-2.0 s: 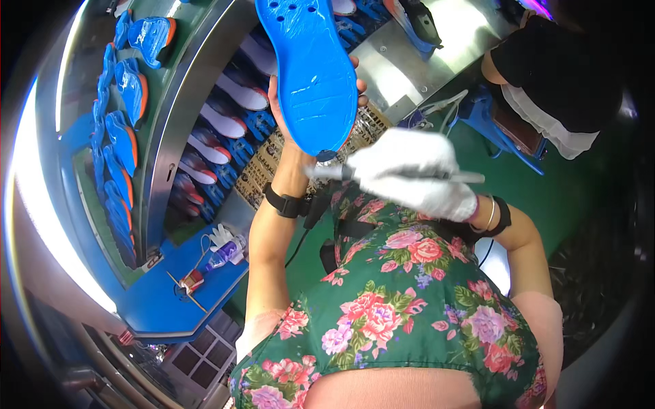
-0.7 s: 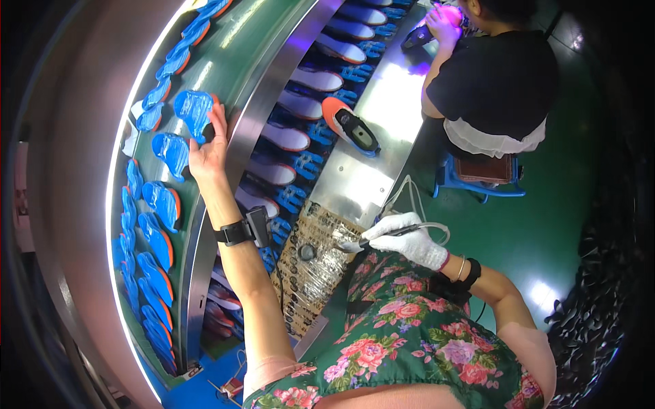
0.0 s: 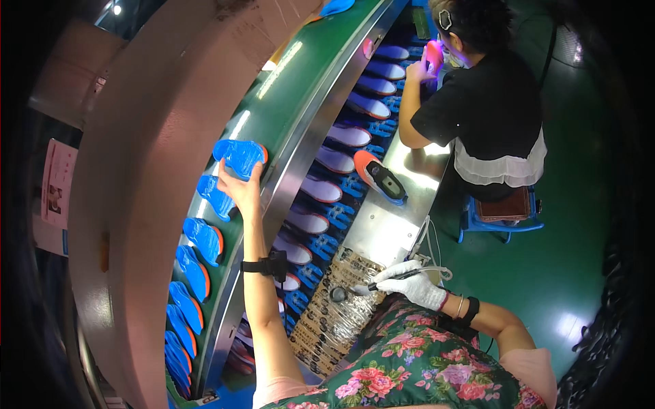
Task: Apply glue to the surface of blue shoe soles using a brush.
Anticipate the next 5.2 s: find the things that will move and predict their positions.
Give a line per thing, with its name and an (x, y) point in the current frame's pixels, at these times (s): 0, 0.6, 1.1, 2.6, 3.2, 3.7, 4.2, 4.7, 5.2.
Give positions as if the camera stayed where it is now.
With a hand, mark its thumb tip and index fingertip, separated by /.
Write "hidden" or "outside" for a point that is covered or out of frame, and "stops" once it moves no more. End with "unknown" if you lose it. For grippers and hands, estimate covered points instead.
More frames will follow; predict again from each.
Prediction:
glue brush with feed tube: (377, 285) (355, 276) (359, 231) (364, 214) (338, 265) (343, 284) (344, 286) (349, 262) (312, 285)
blue shoe sole: hidden hidden (327, 12) (327, 12) (280, 101) (300, 80) (272, 98) (262, 284) (332, 293)
blue shoe sole: hidden hidden (341, 3) (339, 7) (304, 63) stops
left hand: (260, 163)/(225, 160) (291, 98)/(266, 72) (353, 25)/(339, 6) (333, 37)/(345, 25) (294, 99)/(277, 89) (294, 80)/(279, 80) (253, 109)/(256, 104) (264, 296)/(266, 266) (303, 299)/(322, 276)
right hand: (382, 286)/(377, 282) (353, 278)/(348, 273) (356, 236)/(347, 227) (364, 216)/(359, 215) (340, 264)/(335, 262) (344, 285)/(341, 281) (343, 286)/(339, 282) (350, 257)/(345, 254) (324, 291)/(313, 281)

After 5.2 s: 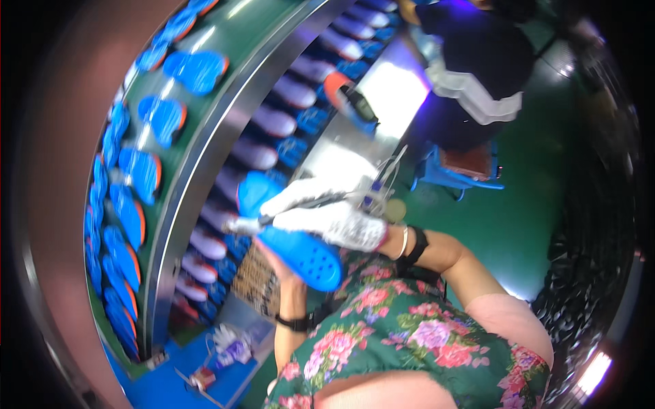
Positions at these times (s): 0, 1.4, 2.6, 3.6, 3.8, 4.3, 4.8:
glue brush with feed tube: (270, 219) (276, 213) (296, 219) (318, 241) (320, 202) (328, 188) (312, 145)
blue shoe sole: (287, 233) (279, 204) (247, 199) (282, 188) (285, 191) (303, 194) (310, 185)
left hand: (251, 241)/(273, 214) (247, 230)/(274, 196) (213, 223)/(272, 186) (232, 176)/(294, 164) (255, 186)/(293, 171) (270, 208)/(302, 187) (287, 212)/(318, 182)
right hand: (286, 226)/(271, 214) (299, 232)/(283, 225) (314, 242)/(303, 235) (331, 246)/(323, 243) (333, 206)/(324, 199) (342, 197)/(336, 189) (337, 168)/(327, 157)

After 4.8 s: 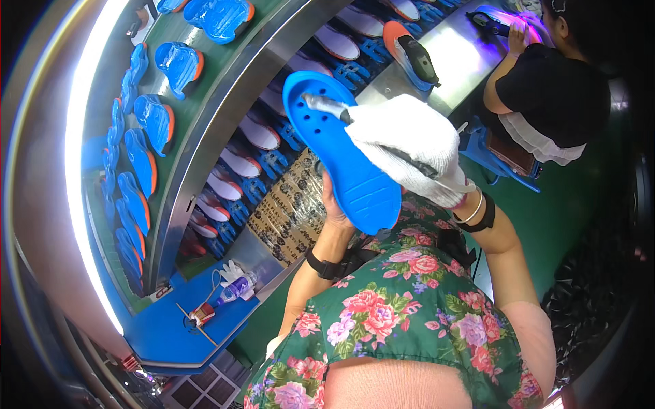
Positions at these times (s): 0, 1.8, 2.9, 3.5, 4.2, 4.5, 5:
glue brush with feed tube: (350, 118) (352, 176) (359, 175) (424, 117) (393, 150) (384, 152) (375, 158)
blue shoe sole: (341, 151) (306, 103) (336, 98) (285, 68) (199, 46) stops
left hand: (310, 174)/(351, 146) (275, 119)/(336, 90) (300, 94)/(353, 93) (227, 109)/(309, 53) outside outside (254, 23)/outside
right hand: (374, 151)/(365, 137) (365, 196)/(354, 188) (374, 183)/(370, 176) (435, 124)/(433, 120) (397, 152)/(392, 146) (387, 156)/(382, 150) (374, 158)/(370, 153)

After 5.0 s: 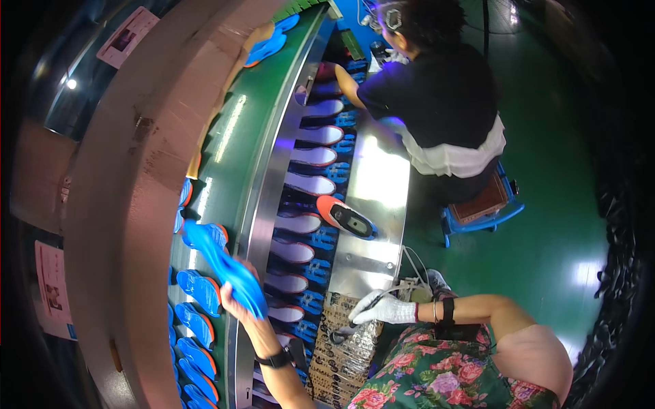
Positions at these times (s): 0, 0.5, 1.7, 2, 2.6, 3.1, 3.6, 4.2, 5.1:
glue brush with feed tube: (358, 320) (330, 324) (308, 346) (314, 350) (322, 347) (331, 354) (343, 352) (344, 322) (355, 323)
blue shoe sole: (229, 271) (320, 343) (321, 333) (317, 329) (291, 334) (291, 328) (305, 320) (325, 318) (309, 306)
left hand: (228, 287)/(227, 249) (293, 355)/(315, 326) (294, 349)/(316, 315) (286, 344)/(310, 312) (271, 345)/(312, 321) (261, 337)/(294, 304) (261, 318)/(309, 292) (285, 318)/(319, 291) (273, 312)/(309, 281)
right hand: (357, 322)/(353, 319) (338, 322)/(327, 318) (326, 349)/(311, 345) (332, 357)/(318, 357) (336, 357)/(323, 358) (345, 356)/(334, 355) (357, 359)/(347, 363) (353, 318)/(343, 316) (360, 314)/(352, 313)

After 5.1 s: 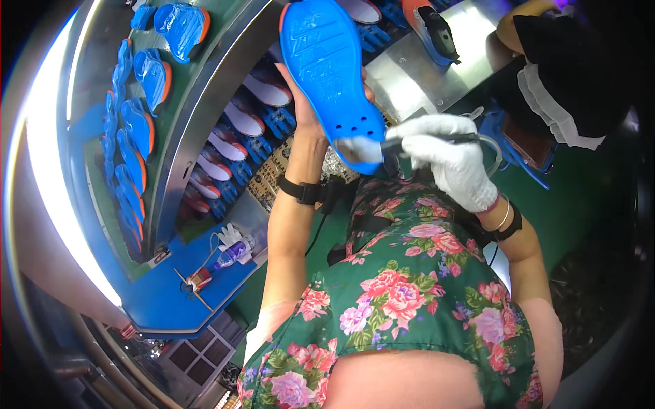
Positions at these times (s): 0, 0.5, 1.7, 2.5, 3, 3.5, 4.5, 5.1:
glue brush with feed tube: (394, 147) (394, 83) (403, 117) (388, 74) (387, 89) (389, 98) (396, 119) (414, 114)
blue shoe sole: (332, 84) (365, 108) (359, 82) (367, 94) (347, 56) (332, 48) (372, 49) (377, 38)
left hand: (267, 73)/(349, 53) (330, 74)/(382, 75) (321, 109)/(378, 77) (350, 115)/(382, 98) (326, 89)/(385, 61) (295, 69)/(366, 38) (305, 51)/(388, 40) (325, 45)/(392, 44)
right hand: (410, 141)/(399, 131) (402, 89)/(396, 77) (420, 136)/(419, 123) (411, 112)/(396, 90) (399, 127)/(390, 113) (401, 134)/(393, 120) (413, 142)/(412, 135) (426, 124)/(421, 110)

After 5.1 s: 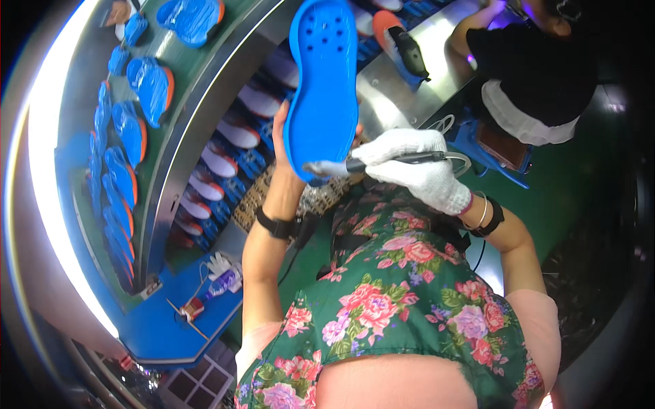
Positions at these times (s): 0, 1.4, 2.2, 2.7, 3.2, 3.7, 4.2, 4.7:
glue brush with feed tube: (360, 165) (422, 139) (408, 97) (397, 81) (402, 75) (388, 91) (403, 106) (389, 113)
blue shoe sole: (323, 90) outside hidden hidden hidden hidden hidden hidden
left hand: (278, 98)/(344, 86) (181, 14)/outside unknown
right hand: (373, 172)/(366, 160) (426, 144)/(423, 134) (399, 105)/(392, 98) (409, 44)/(402, 40) (413, 32)/(407, 28) (397, 91)/(388, 86) (404, 113)/(400, 106) (393, 116)/(387, 110)

